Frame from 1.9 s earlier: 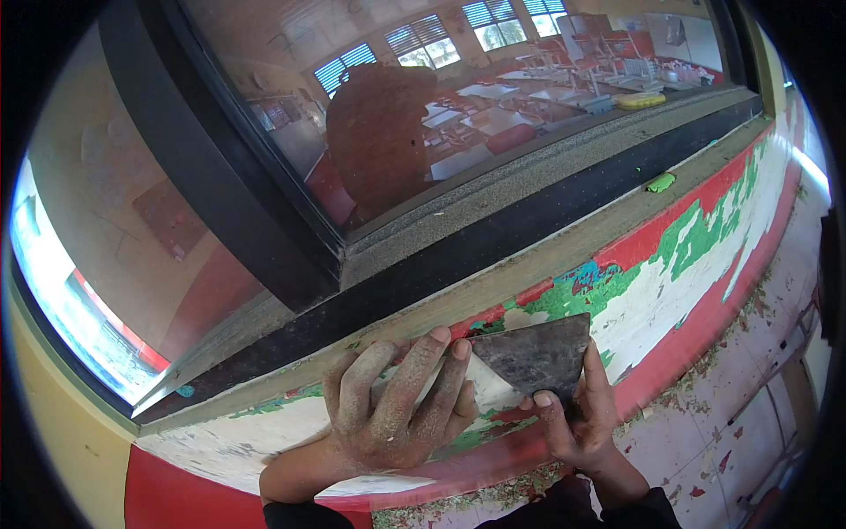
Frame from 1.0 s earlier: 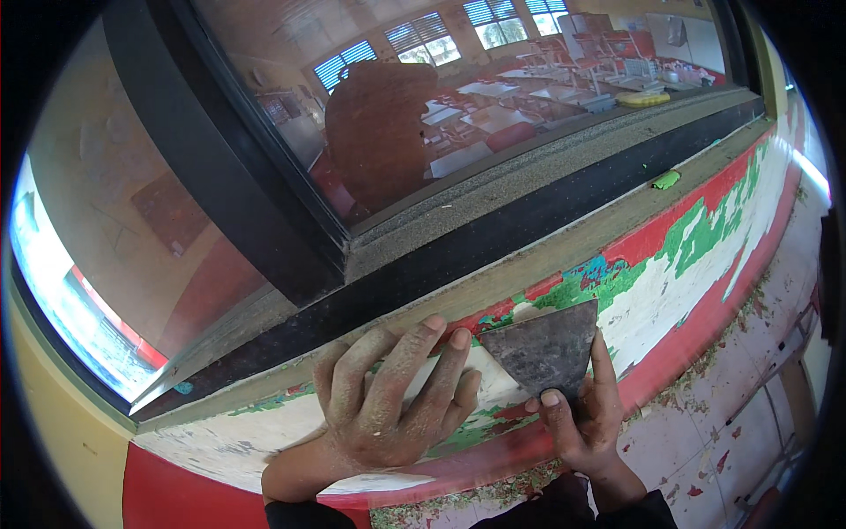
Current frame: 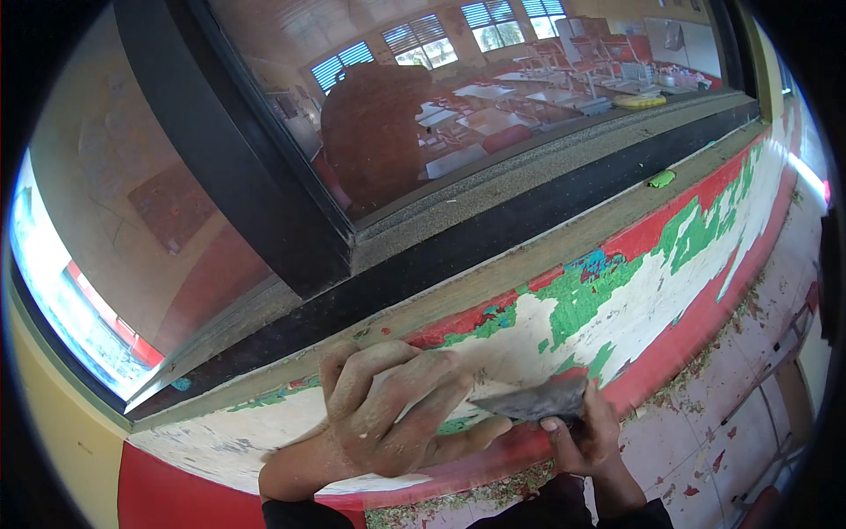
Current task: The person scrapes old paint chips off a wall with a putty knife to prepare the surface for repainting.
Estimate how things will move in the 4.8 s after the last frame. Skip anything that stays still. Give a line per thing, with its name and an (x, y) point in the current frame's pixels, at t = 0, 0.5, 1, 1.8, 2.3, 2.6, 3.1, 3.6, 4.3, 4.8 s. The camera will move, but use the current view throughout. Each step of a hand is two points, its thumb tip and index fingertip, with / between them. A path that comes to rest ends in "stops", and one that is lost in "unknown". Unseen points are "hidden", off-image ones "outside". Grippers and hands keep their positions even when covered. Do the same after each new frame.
wide metal putty knife: (539, 399) (568, 432) (603, 408) (602, 380) (613, 375) (607, 378) (539, 345) (544, 344) (554, 347) (594, 322)
thin shiny scraper plate: (457, 390) (473, 412) (486, 429) hidden hidden (399, 398) (425, 374) (433, 376) (428, 379) (430, 372)
left hand: (485, 411)/(461, 391) (496, 438)/(494, 429) (488, 429)/(479, 434) (460, 339)/(460, 337) (449, 339)/(451, 340) (410, 373)/(406, 382) (458, 356)/(449, 321) (466, 360)/(479, 335) (455, 366)/(468, 341) (486, 337)/(465, 327)
right hand: (548, 413)/(582, 355) (578, 451)/(593, 419) (608, 433)/(623, 388) (612, 403)/(619, 350) (623, 399)/(629, 346) (621, 401)/(627, 348) (555, 405)/(564, 331) (548, 408)/(572, 327) (553, 407)/(582, 329) (590, 371)/(632, 284)

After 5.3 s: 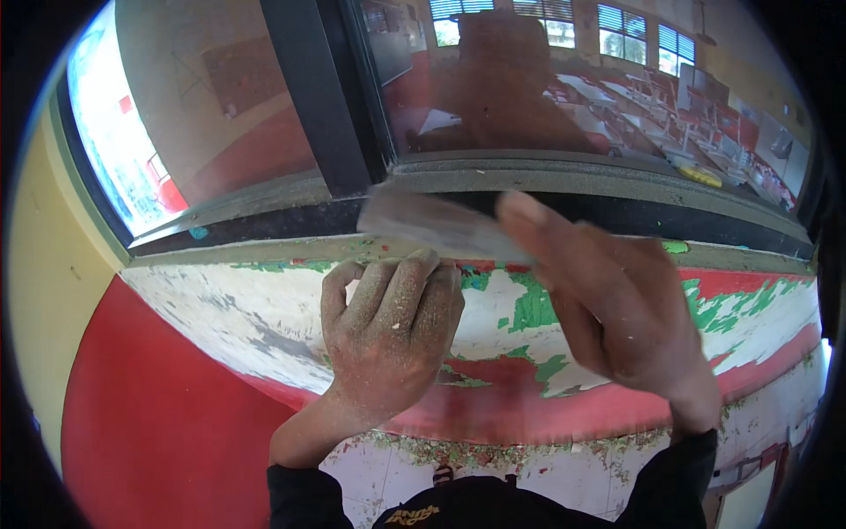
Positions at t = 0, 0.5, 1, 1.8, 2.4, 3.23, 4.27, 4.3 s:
wide metal putty knife: (443, 225) (441, 230) (430, 248) (430, 238) (431, 234) (455, 230) (529, 307) (529, 306)
thin shiny scraper plate: hidden hidden hidden hidden hidden (403, 303) (438, 314) (438, 313)
left hand: (438, 294)/(440, 274) (434, 287)/(439, 260) (435, 296)/(440, 269) (418, 283)/(423, 247) (431, 264)/(441, 233) (423, 284)/(417, 267) (470, 311)/(447, 269) (470, 312)/(448, 269)
right hand: (558, 282)/(534, 173) (529, 259)/(459, 265) (508, 267)/(453, 284) (515, 247)/(467, 273) (515, 242)/(468, 266) (539, 256)/(494, 251) (520, 359)/(570, 299) (519, 363)/(568, 300)

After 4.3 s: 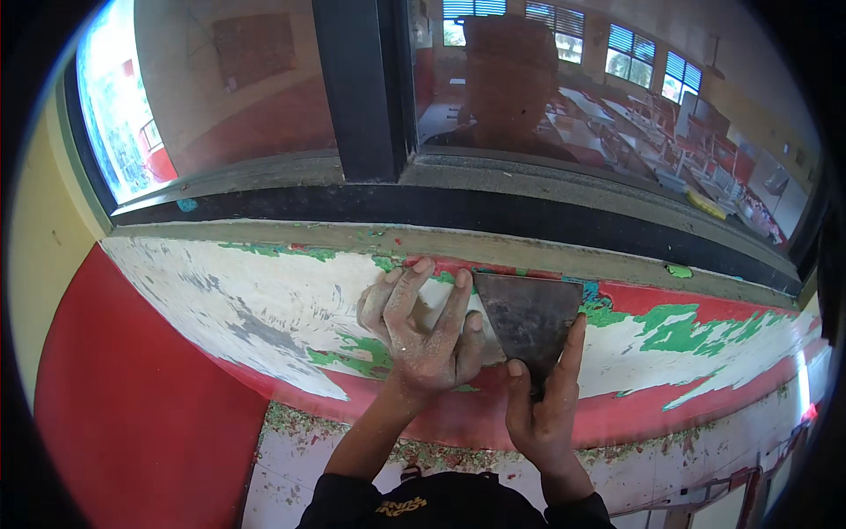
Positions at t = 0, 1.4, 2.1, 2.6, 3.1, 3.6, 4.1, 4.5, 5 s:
wide metal putty knife: (531, 315) (528, 324) (515, 337) (533, 321) (513, 333) (527, 404) (547, 394) (578, 368) (576, 335)
thin shiny scraper plate: (439, 315) (437, 311) (427, 315) (439, 309) (423, 308) (444, 387) (442, 376) (462, 345) (486, 304)
left hand: (472, 316)/(455, 271) (478, 324)/(468, 280) (456, 336)/(451, 290) (476, 325)/(467, 277) (455, 328)/(454, 287) (480, 397)/(474, 372) (493, 372)/(479, 363) (483, 372)/(482, 346) (514, 304)/(538, 285)
right hand: (516, 371)/(571, 313) (505, 377)/(562, 322) (497, 382)/(552, 333) (508, 372)/(569, 322) (489, 372)/(542, 329) (518, 425)/(557, 384) (532, 419)/(586, 366) (548, 411)/(607, 353) (552, 385)/(614, 338)

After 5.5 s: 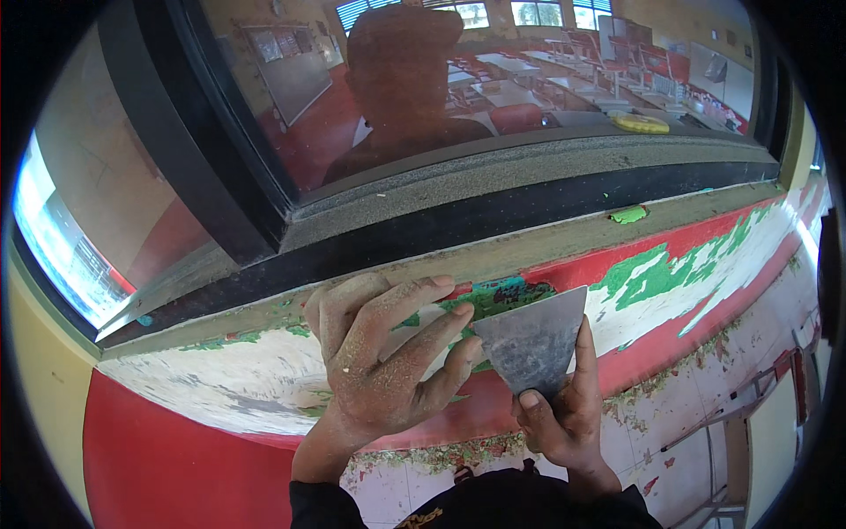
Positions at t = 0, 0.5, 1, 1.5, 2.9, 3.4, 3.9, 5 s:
wide metal putty knife: (534, 340) (535, 354) (537, 322) (527, 318) (550, 326) (551, 323) (548, 326) (524, 317)
left hand: (466, 336)/(461, 317) (468, 348)/(448, 340) (447, 325)/(451, 296) (435, 321)/(462, 298) (449, 279)/(459, 272) (433, 276)/(438, 273) (416, 285)/(425, 285) (430, 313)/(431, 293)
right hand: (527, 394)/(575, 316) (528, 409)/(566, 327) (528, 387)/(576, 312) (517, 381)/(571, 303) (538, 383)/(591, 316) (536, 384)/(589, 313) (535, 387)/(585, 316) (518, 379)/(571, 305)

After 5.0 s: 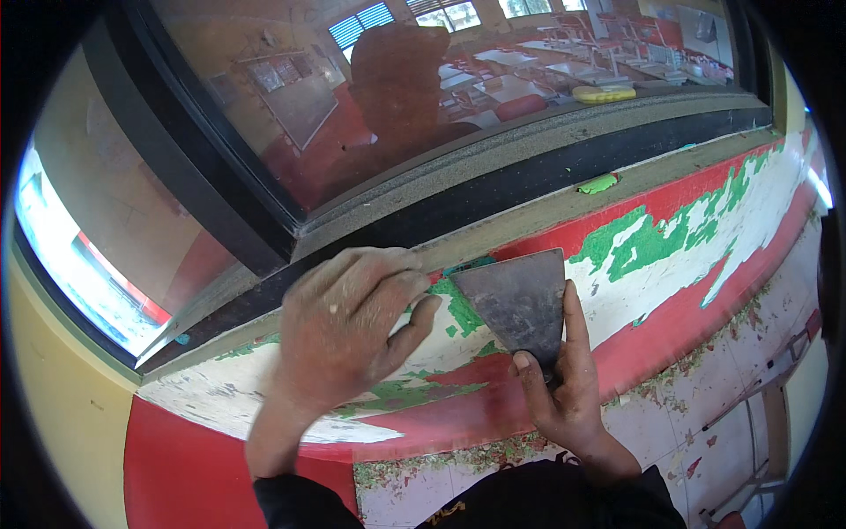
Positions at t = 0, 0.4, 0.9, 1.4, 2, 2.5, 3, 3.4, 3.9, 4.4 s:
wide metal putty knife: (520, 299) (515, 296) (510, 308) (511, 332) (517, 303) (512, 307) (528, 311) (518, 303) (504, 312) (524, 304)
thin shiny scraper plate: hidden (412, 318) (411, 323) (399, 344) (410, 322) (407, 326) (404, 329) (412, 325) (410, 330) (418, 326)
left hand: (425, 301)/(419, 282) (439, 311)/(439, 277) (435, 317)/(441, 284) (429, 334)/(429, 322) (441, 309)/(444, 284) (438, 313)/(442, 289) (438, 322)/(436, 303) (443, 315)/(440, 283) (440, 325)/(437, 296) (462, 325)/(441, 285)
right hand: (521, 359)/(564, 283) (515, 355)/(557, 281) (508, 363)/(548, 289) (506, 378)/(544, 312) (512, 362)/(558, 287) (507, 364)/(548, 290) (520, 363)/(565, 294) (515, 357)/(555, 287) (507, 366)/(538, 298) (522, 356)/(564, 286)

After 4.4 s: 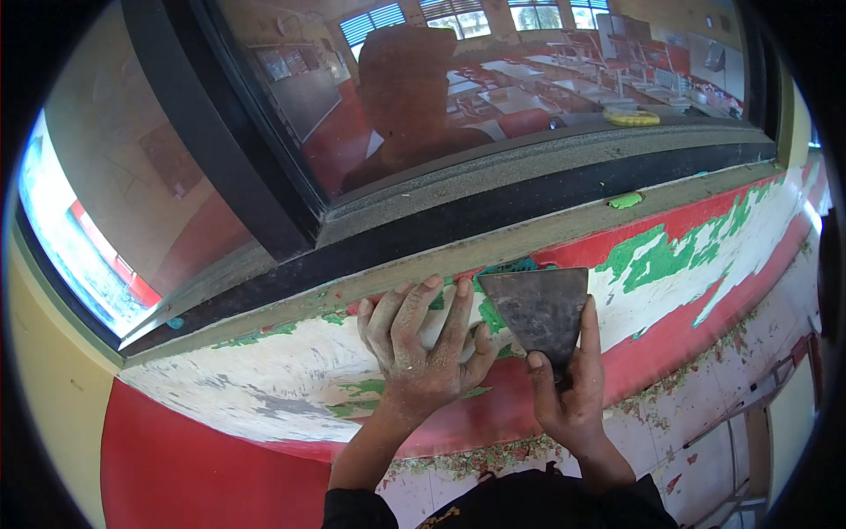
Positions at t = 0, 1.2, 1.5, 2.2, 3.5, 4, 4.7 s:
wide metal putty knife: (541, 309) (535, 311) (530, 311) (539, 309) (560, 296) (553, 282) (546, 288)
left hand: (479, 328)/(464, 285) (475, 327)/(464, 284) (467, 326)/(465, 282) (449, 304)/(451, 269) (457, 292)/(458, 275) (440, 267)/(432, 263) (450, 280)/(448, 274)
right hand: (535, 360)/(580, 295) (528, 365)/(575, 295) (525, 367)/(570, 294) (532, 364)/(580, 293) (552, 351)/(601, 282) (546, 335)/(583, 265) (544, 338)/(575, 266)

